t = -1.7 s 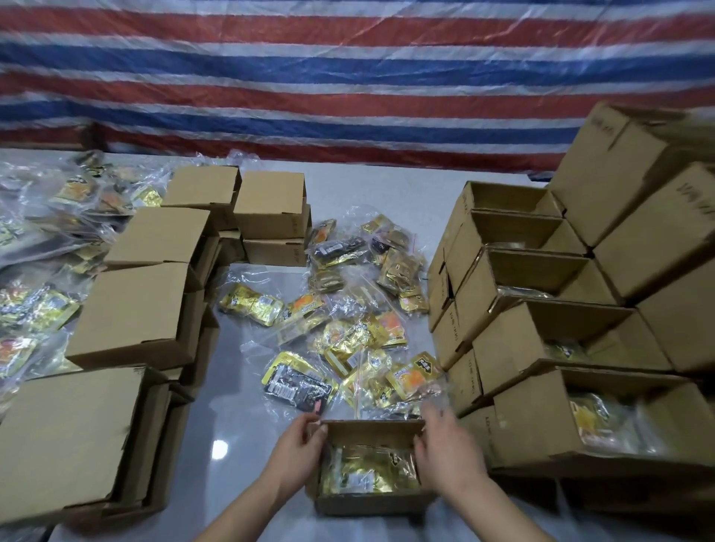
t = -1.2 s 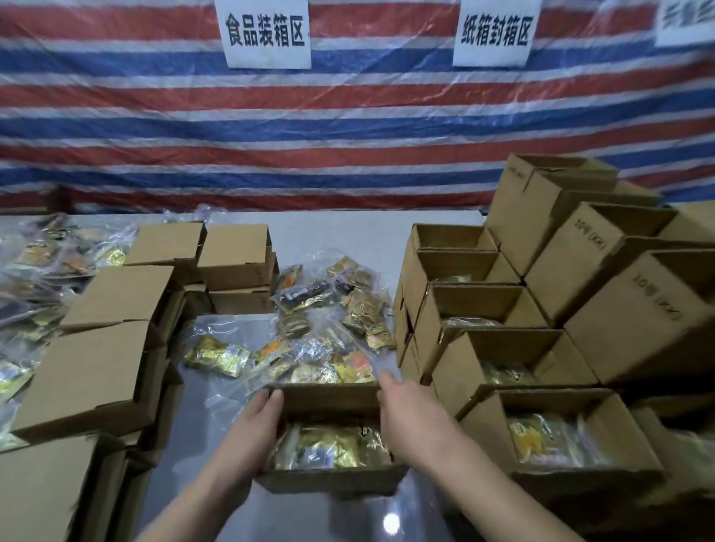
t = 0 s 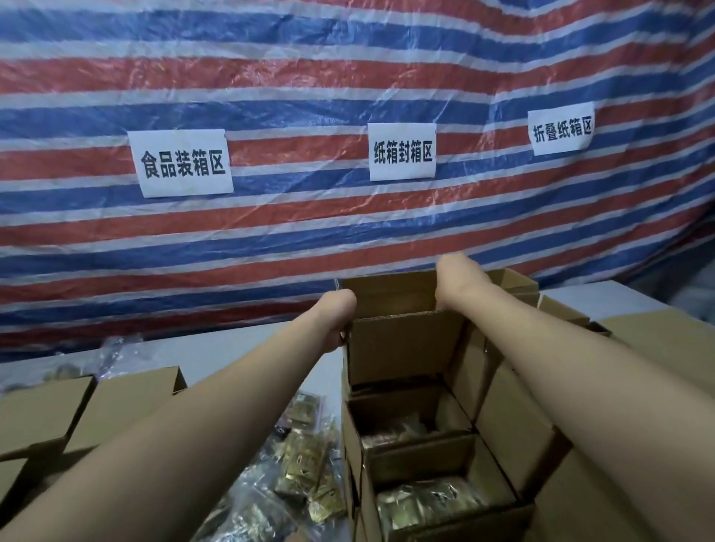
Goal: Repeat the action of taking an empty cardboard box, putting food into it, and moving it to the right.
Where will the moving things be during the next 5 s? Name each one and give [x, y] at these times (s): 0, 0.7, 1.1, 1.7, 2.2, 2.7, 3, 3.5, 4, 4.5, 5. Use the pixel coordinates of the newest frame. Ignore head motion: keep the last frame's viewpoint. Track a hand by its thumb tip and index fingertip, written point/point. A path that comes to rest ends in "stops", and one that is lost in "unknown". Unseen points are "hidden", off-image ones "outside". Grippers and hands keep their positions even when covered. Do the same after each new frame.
small open cardboard box: [128, 408] [128, 408] [128, 408] [128, 408] [128, 414] [134, 397] [161, 454] outside outside outside outside
left hand: [349, 308]/[362, 307] [360, 290]/[355, 310] [288, 294]/[284, 309] [123, 398]/[115, 399] [180, 421]/[153, 396] [108, 377]/[133, 364] [109, 410]/[137, 400] outside outside outside outside
right hand: [440, 292]/[439, 285] [428, 297]/[428, 291] [378, 274]/[384, 277] [172, 366]/[189, 348] [201, 408]/[209, 392] [188, 357]/[206, 320] [220, 377]/[216, 372] outside outside outside outside

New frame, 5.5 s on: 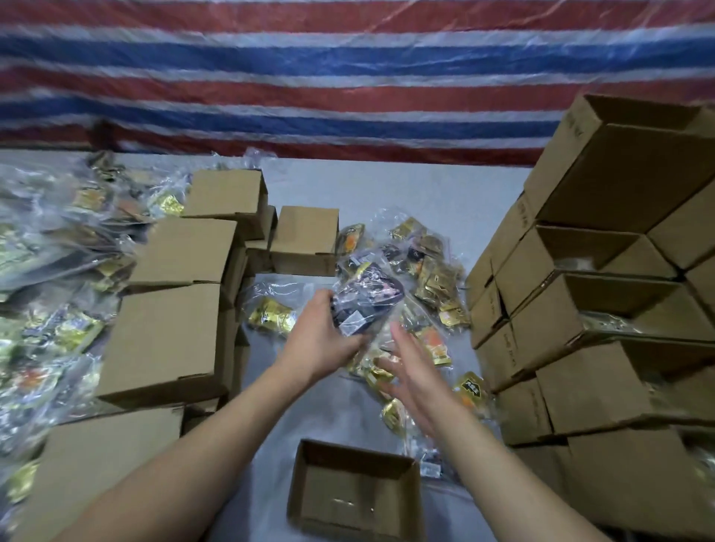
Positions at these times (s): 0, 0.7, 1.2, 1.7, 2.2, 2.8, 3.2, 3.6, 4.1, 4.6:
small open cardboard box: [355, 492] [355, 492] [357, 500] [366, 501] [375, 503] [370, 487] stops
clear bag of black and gold snack packets: [364, 297] [422, 309] [381, 399] [365, 492] [353, 506] [346, 488] [360, 487] stops
clear bag of gold snack packets: [271, 313] [271, 313] [271, 313] [271, 313] [271, 313] [271, 313] [271, 313] [289, 320] [295, 314] [387, 205]
left hand: [375, 337]/[345, 304] [397, 290]/[413, 304] [329, 431]/[333, 430] [331, 432]/[334, 456] [336, 442]/[343, 463] [329, 431]/[336, 454] [318, 363]/[319, 357] [290, 325]/[296, 288] [301, 324]/[296, 299] [412, 196]/[396, 189]
right hand: [386, 321]/[376, 328] [410, 314]/[388, 306] [364, 421]/[373, 367] [366, 503]/[369, 467] [359, 532]/[366, 492] [347, 487]/[356, 484] [370, 390]/[366, 395] [380, 326]/[378, 324] [375, 322]/[371, 327] [397, 206]/[369, 210]

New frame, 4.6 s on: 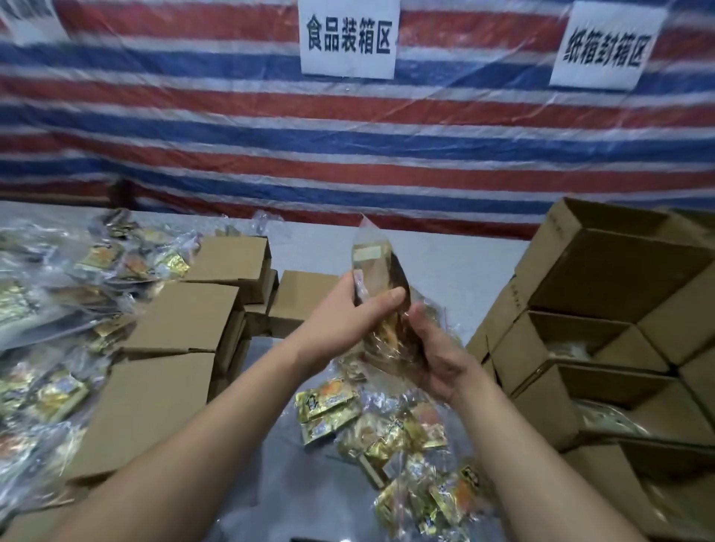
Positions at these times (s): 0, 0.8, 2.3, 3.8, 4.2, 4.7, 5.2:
small open cardboard box: outside outside outside [372, 514] [587, 350] [660, 299] [659, 307]
clear bag of gold snack packets: [382, 300] [408, 449] outside [367, 529] [589, 334] [658, 273] [650, 281]
left hand: [406, 294]/[392, 279] [329, 478]/[329, 459] [306, 531]/outside [307, 471]/[331, 451] [499, 302]/[523, 300] [587, 265]/[588, 262] [598, 269]/[585, 268]
right hand: [391, 307]/[365, 298] [381, 471]/[390, 412] outside [434, 476]/[430, 477] [666, 289]/[658, 282] outside outside

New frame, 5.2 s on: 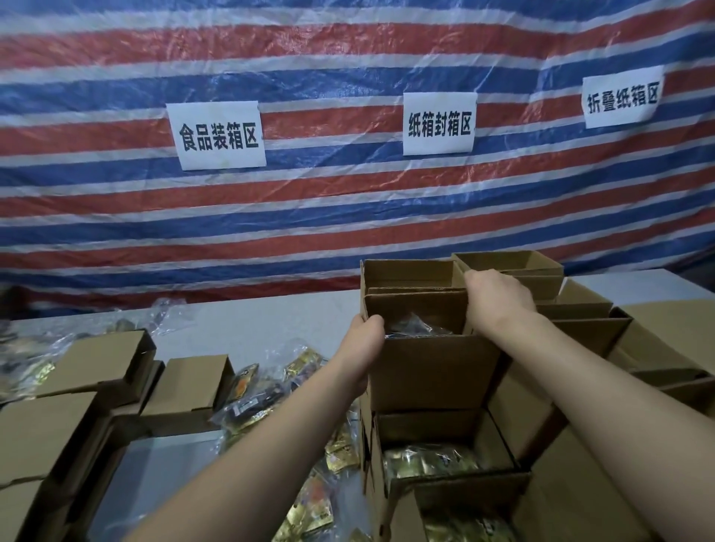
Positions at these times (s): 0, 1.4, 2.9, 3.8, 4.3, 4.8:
small open cardboard box: [430, 349] [340, 375] stops
left hand: [379, 323]/[383, 321] [113, 446]/[117, 445] outside outside outside outside
right hand: [476, 304]/[468, 286] [238, 444]/[242, 459] outside outside outside outside

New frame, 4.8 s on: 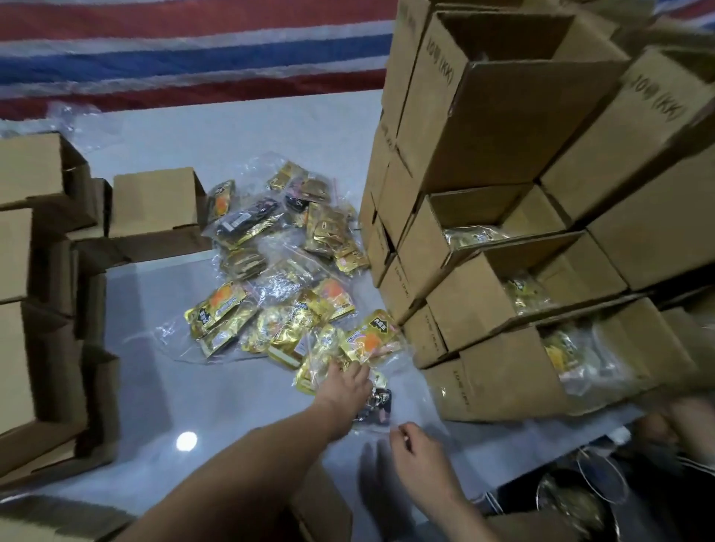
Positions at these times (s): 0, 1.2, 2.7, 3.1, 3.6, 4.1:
small open cardboard box: [313, 508] [276, 505] [293, 457] [303, 450] [308, 446] [309, 443]
clear bag of dark snack packets: [372, 406] [332, 408] [272, 455] [281, 462] [285, 461] [299, 454]
left hand: [348, 420]/[367, 371] [259, 449]/[251, 431] [236, 407]/[245, 414] [246, 409]/[255, 428] stops
right hand: [393, 429]/[395, 448] [332, 427]/[332, 366] [298, 463]/[239, 448] [287, 480]/[279, 468] [279, 473]/[290, 480] [354, 338]/[342, 290]

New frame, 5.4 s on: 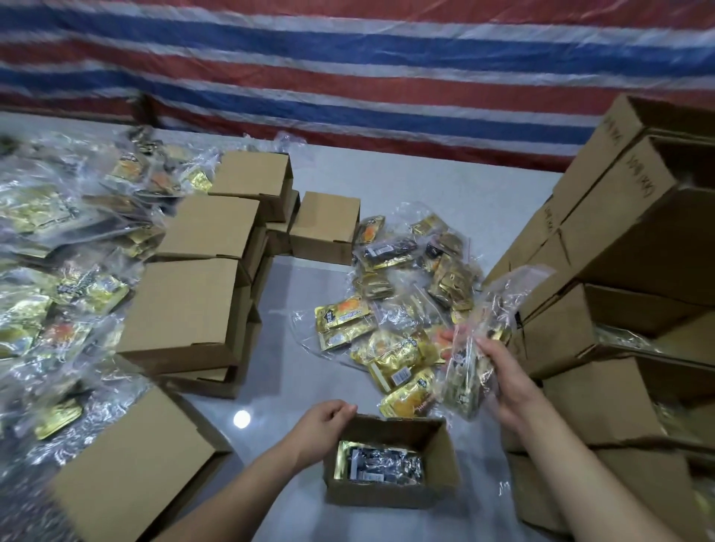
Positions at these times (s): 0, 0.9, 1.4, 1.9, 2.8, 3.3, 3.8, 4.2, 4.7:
small open cardboard box: [389, 460] [395, 458] [398, 458] [399, 461] [401, 436] [682, 264] outside outside outside
clear bag of gold and orange snack packets: [478, 352] [370, 463] [374, 451] [379, 464] [406, 445] [694, 242] outside outside outside
left hand: [354, 402]/[353, 424] [356, 408]/[361, 429] [355, 406]/[359, 427] [360, 409]/[364, 430] [351, 415]/[358, 401] [596, 201]/[639, 170] [708, 221]/outside [697, 242]/[709, 217] outside/[666, 207]
right hand: [466, 338]/[442, 339] [389, 476]/[383, 458] [354, 459]/[353, 479] [389, 457]/[391, 471] [470, 416]/[451, 391] outside outside outside outside

